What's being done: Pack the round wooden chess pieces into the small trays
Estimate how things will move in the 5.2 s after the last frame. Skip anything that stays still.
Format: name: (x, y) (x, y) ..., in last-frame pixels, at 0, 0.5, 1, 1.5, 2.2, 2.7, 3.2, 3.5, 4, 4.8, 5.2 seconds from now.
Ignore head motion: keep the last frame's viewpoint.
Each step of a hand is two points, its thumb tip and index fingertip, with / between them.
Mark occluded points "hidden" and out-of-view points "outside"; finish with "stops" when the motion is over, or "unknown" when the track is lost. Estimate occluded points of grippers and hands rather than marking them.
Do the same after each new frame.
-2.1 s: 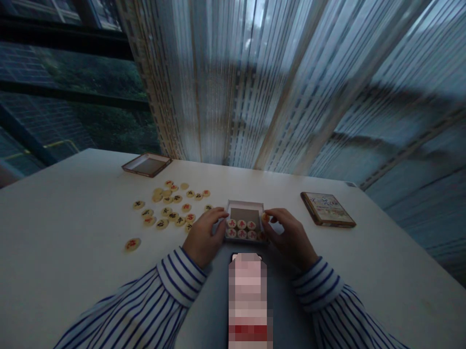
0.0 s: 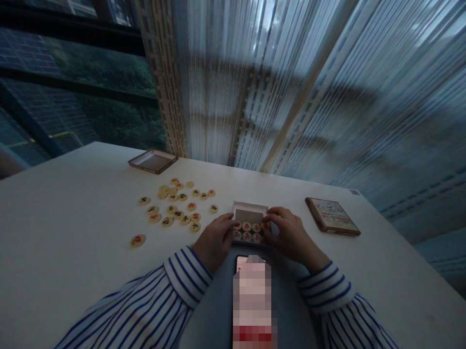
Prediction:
left hand: (228, 230)/(240, 224) (228, 230)/(240, 224) (229, 230)/(239, 224) (228, 230)/(240, 224) (230, 229)/(240, 221) (230, 229)/(238, 220) (225, 229)/(227, 217) (199, 229)/(200, 215) (169, 247)/(170, 232) (143, 236)/(144, 221) (152, 223)/(153, 215)
right hand: (266, 228)/(263, 224) (266, 227)/(263, 222) (267, 228)/(263, 225) (269, 228)/(263, 225) (276, 227)/(270, 219) (275, 229)/(269, 221) (281, 220)/(277, 221) (279, 221)/(275, 221) (259, 224)/(255, 220) (197, 224)/(195, 220) (182, 222)/(181, 219)

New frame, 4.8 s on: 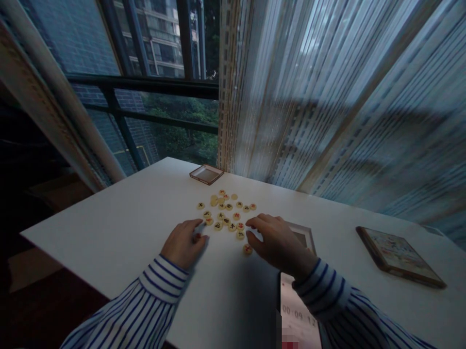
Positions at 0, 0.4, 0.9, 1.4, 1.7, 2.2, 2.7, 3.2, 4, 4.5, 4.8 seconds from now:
round wooden chess piece with red character: (208, 221) (208, 219) (211, 217) (228, 220) (240, 225) (270, 238) (298, 250) (310, 245) (302, 246) (306, 238) (311, 237)
left hand: (203, 234)/(203, 222) (209, 225)/(208, 218) (212, 220)/(212, 214) (227, 224)/(227, 216) (240, 229)/(241, 220) (270, 245)/(266, 228) (294, 253)/(294, 235) (308, 249)/(308, 242) (302, 247)/(301, 243) (287, 234)/(286, 232) (281, 232)/(281, 230)
right hand: (249, 232)/(245, 229) (236, 228)/(233, 225) (240, 229)/(238, 226) (248, 227)/(241, 224) (253, 232)/(245, 226) (278, 242)/(270, 239) (307, 248)/(295, 245) (318, 247)/(309, 243) (306, 255)/(304, 243) (307, 244)/(303, 237) (312, 242)/(307, 235)

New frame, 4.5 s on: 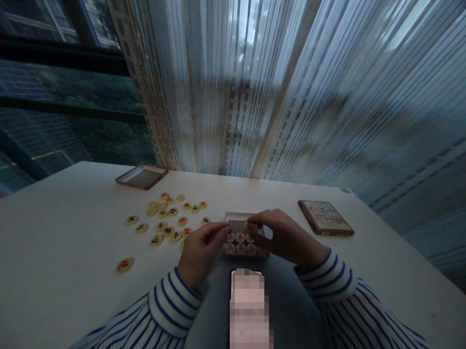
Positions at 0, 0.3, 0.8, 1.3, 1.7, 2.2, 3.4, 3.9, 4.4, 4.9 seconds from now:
left hand: (229, 230)/(231, 228) (225, 229)/(227, 226) (224, 231)/(226, 227) (223, 231)/(225, 228) (223, 231)/(225, 227) (223, 231)/(225, 227) (223, 235)/(226, 229) (226, 256)/(228, 233) (228, 252)/(227, 232) (239, 266)/(237, 272)
right hand: (251, 235)/(247, 228) (259, 229)/(255, 223) (258, 229)/(256, 226) (258, 228)/(256, 226) (257, 230)/(256, 227) (258, 230)/(254, 225) (264, 225)/(258, 218) (263, 228)/(258, 222) (265, 223)/(259, 219) (260, 214)/(264, 223)

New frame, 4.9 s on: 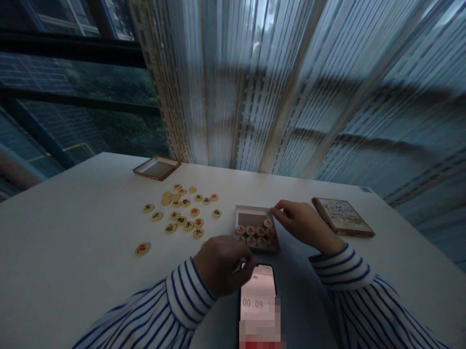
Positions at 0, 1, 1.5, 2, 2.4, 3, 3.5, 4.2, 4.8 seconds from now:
round wooden chess piece with red character: (143, 248) (141, 248) (140, 248) (161, 253) (171, 253) (172, 247) (223, 199) (261, 188) (263, 190)
left hand: (251, 259)/(248, 264) (154, 256)/(149, 243) (146, 253)/(142, 244) (165, 255)/(162, 251) (177, 260)/(174, 247) (173, 252)/(176, 241) (227, 208)/(224, 194) (262, 198)/(261, 186) (260, 189)/(261, 186)
right hand: (273, 209)/(276, 218) (259, 224)/(256, 218) (216, 255)/(218, 249) (206, 242)/(211, 245) (208, 243)/(211, 238) (226, 241)/(220, 234) (250, 202)/(242, 197) (265, 190)/(259, 188) (267, 191)/(261, 189)

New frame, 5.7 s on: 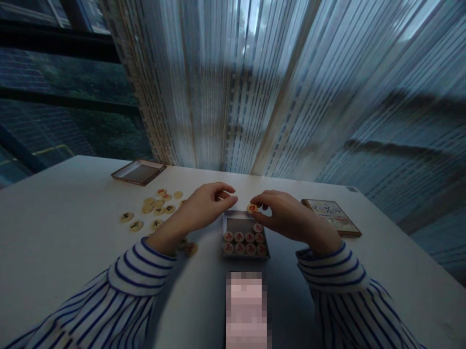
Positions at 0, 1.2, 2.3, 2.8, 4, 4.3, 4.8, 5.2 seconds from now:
round wooden chess piece with red character: (252, 208) (247, 225) stops
left hand: (238, 198)/(235, 194) (221, 215)/(219, 213) (221, 217)/(219, 215) (221, 218)/(219, 215) (216, 197)/(217, 197) (198, 198)/(202, 193) (146, 203)/(153, 201) (139, 204)/(148, 197)
right hand: (253, 212)/(250, 208) (249, 225)/(248, 227) (253, 226)/(247, 227) (254, 227)/(247, 228) (260, 198)/(255, 197) (261, 195)/(254, 191) (238, 203)/(233, 201) (191, 197)/(190, 195)

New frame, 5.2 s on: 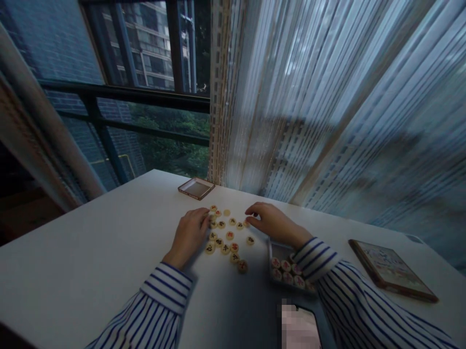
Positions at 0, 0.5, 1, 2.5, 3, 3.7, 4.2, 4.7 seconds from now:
round wooden chess piece with red character: (217, 213) (217, 213) (219, 212) (233, 220) (251, 233) (278, 230) (275, 237) (274, 240)
left hand: (207, 217)/(210, 212) (202, 217)/(207, 210) (200, 217)/(205, 210) (231, 223)/(232, 218) (252, 238)/(249, 229) (279, 230)/(275, 225) (276, 238)/(272, 233) (275, 242)/(272, 237)
right hand: (248, 219)/(245, 216) (224, 214)/(223, 211) (218, 216)/(217, 210) (233, 227)/(233, 219) (253, 242)/(252, 232) (283, 237)/(278, 228) (282, 242)/(276, 235) (281, 245)/(273, 237)

